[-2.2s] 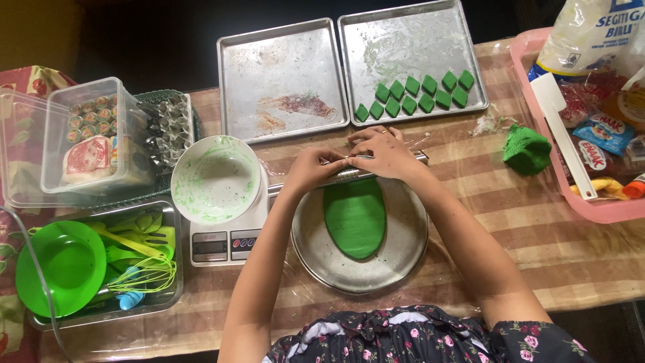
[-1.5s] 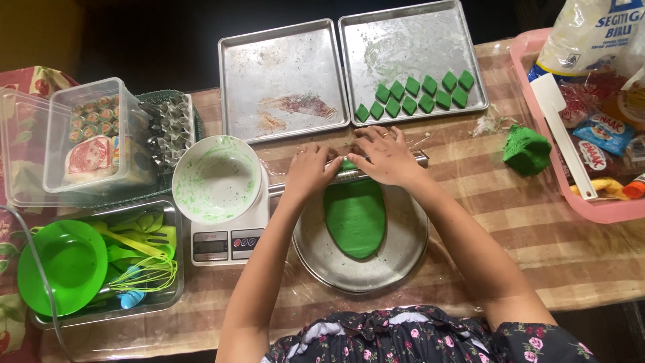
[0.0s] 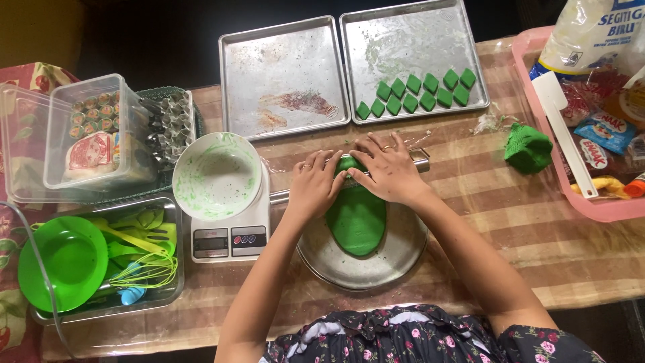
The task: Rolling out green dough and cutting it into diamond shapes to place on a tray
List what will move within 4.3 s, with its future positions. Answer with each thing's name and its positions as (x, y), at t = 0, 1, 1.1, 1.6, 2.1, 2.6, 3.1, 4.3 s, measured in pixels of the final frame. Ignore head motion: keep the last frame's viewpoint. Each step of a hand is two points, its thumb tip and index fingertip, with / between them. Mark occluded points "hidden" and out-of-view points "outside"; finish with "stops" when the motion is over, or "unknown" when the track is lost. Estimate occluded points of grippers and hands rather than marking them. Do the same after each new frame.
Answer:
steel rolling pin: (349, 180) (353, 189) (353, 192) (358, 223) (351, 172) (351, 160) (350, 174) (353, 209)
left hand: (345, 173)/(340, 153) (325, 171)/(312, 150) (328, 177)/(315, 153) (342, 249)/(325, 211) (316, 133)/(315, 111) (306, 109)/(311, 100) (302, 133)/(303, 120) (328, 206)/(322, 178)
right hand: (348, 172)/(353, 154) (369, 160)/(378, 141) (370, 171)/(376, 147) (383, 248)/(396, 199) (368, 120)/(388, 97) (372, 89)/(380, 79) (370, 114)/(379, 104) (368, 196)/(382, 165)

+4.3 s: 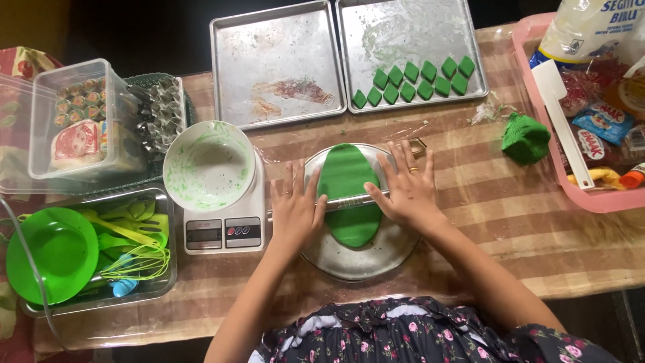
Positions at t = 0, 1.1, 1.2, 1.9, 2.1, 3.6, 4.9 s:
steel rolling pin: (350, 202) (354, 233) (357, 238) (352, 202) (351, 193) (354, 223) (359, 250)
left hand: (325, 198)/(318, 169) (323, 233)/(310, 201) (326, 249)/(312, 216) (315, 170)/(298, 142) (300, 146)/(300, 125) (329, 205)/(314, 173) (343, 265)/(319, 226)
right hand: (365, 188)/(379, 157) (388, 226)/(402, 188) (387, 242)/(403, 203) (377, 152)/(399, 122) (374, 128)/(393, 102) (370, 201)/(387, 166) (383, 259)/(396, 213)

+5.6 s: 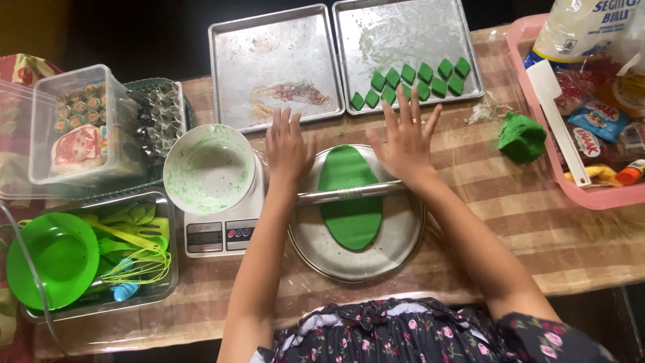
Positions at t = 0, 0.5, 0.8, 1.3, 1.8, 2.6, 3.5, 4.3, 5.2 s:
steel rolling pin: (349, 194) (346, 179) (346, 186) (348, 201) (352, 222) (355, 233) (349, 203) stops
left hand: (312, 137)/(299, 115) (293, 105)/(291, 95) (290, 122)/(289, 110) (310, 152)/(290, 134) (323, 192)/(300, 166) (334, 218)/(321, 185) (307, 158)/(309, 150) (313, 165)/(312, 163) (313, 164)/(312, 162)
right hand: (369, 133)/(383, 102) (372, 89)/(382, 73) (374, 111)/(376, 96) (369, 148)/(382, 123) (363, 200)/(378, 165) (374, 220)/(396, 184) (373, 152)/(389, 127) (377, 152)/(388, 134) (377, 153)/(388, 136)

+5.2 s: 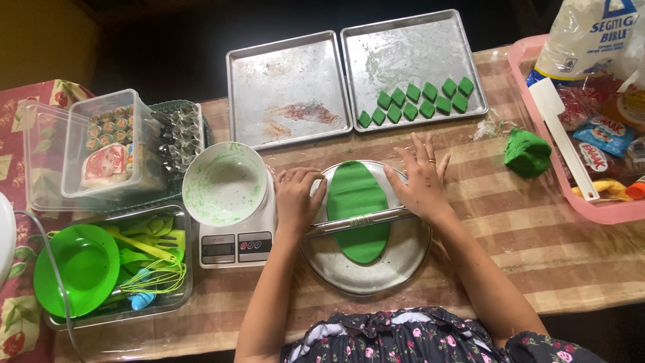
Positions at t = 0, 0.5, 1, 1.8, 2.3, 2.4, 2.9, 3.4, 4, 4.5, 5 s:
steel rolling pin: (358, 220) (358, 220) (358, 221) (358, 220) (358, 220) (356, 214) (354, 198) stops
left hand: (324, 181)/(323, 178) (325, 181)/(324, 179) (324, 181)/(324, 179) (323, 178)/(322, 179) (323, 174)/(320, 175) (324, 163)/(320, 167) (321, 138)/(316, 141) (312, 124)/(312, 130) (318, 124)/(314, 131) stops
right hand: (386, 170)/(396, 153) (386, 170)/(395, 154) (387, 169)/(395, 153) (388, 168)/(395, 153) (383, 167)/(393, 152) (379, 158)/(392, 143) (374, 123)/(382, 107) (373, 110)/(378, 95) (370, 109)/(375, 93) (372, 111)/(378, 96) (372, 112)/(379, 99)

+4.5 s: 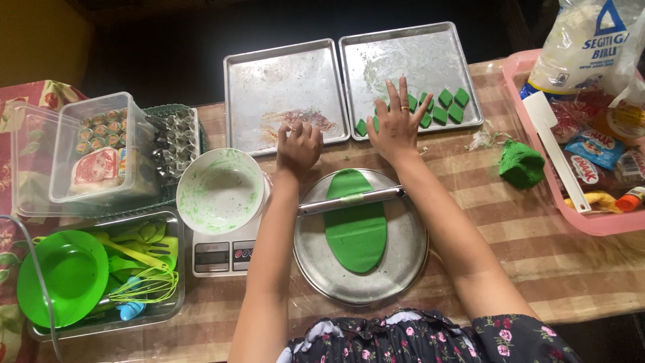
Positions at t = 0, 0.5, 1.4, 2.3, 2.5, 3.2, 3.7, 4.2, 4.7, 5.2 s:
steel rolling pin: (351, 201) (351, 201) (352, 201) (351, 200) (351, 201) (352, 201) (352, 203) (352, 208) (354, 212) (356, 219)
left hand: (317, 134)/(313, 139) (318, 134)/(312, 140) (317, 134)/(312, 142) (319, 134)/(312, 142) (318, 134)/(312, 142) (318, 135)/(312, 143) (319, 138)/(311, 147) (325, 144)/(315, 152) (326, 156)/(318, 162) (328, 175)/(322, 180)
right hand: (370, 117)/(376, 103) (370, 118)/(377, 105) (370, 119)/(376, 107) (369, 119)/(376, 107) (370, 119)/(375, 107) (371, 120)/(376, 108) (373, 124)/(378, 112) (373, 131)/(378, 120) (371, 142)/(377, 129) (374, 157)/(379, 146)

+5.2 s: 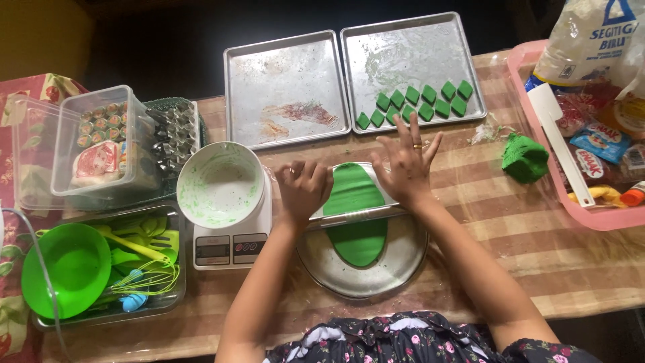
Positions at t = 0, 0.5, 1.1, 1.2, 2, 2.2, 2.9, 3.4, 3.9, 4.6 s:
steel rolling pin: (355, 217) (361, 229) (365, 250) (366, 255) (363, 236) (361, 228) (361, 219) (358, 190) (357, 177) (356, 193)
left hand: (327, 172)/(321, 178) (326, 193)/(325, 192) (353, 237)/(343, 201) (358, 250)/(347, 216) (350, 204)/(333, 173) (336, 183)/(330, 157) (348, 218)/(334, 190) (338, 152)/(317, 130) (322, 120)/(316, 108) (328, 150)/(319, 132)
right hand: (373, 154)/(379, 142) (370, 191)/(380, 172) (371, 240)/(383, 205) (374, 252)/(385, 214) (367, 210)/(381, 176) (377, 184)/(389, 160) (372, 215)/(382, 181) (372, 146)/(387, 124) (387, 108)/(394, 102) (379, 145)/(388, 129)

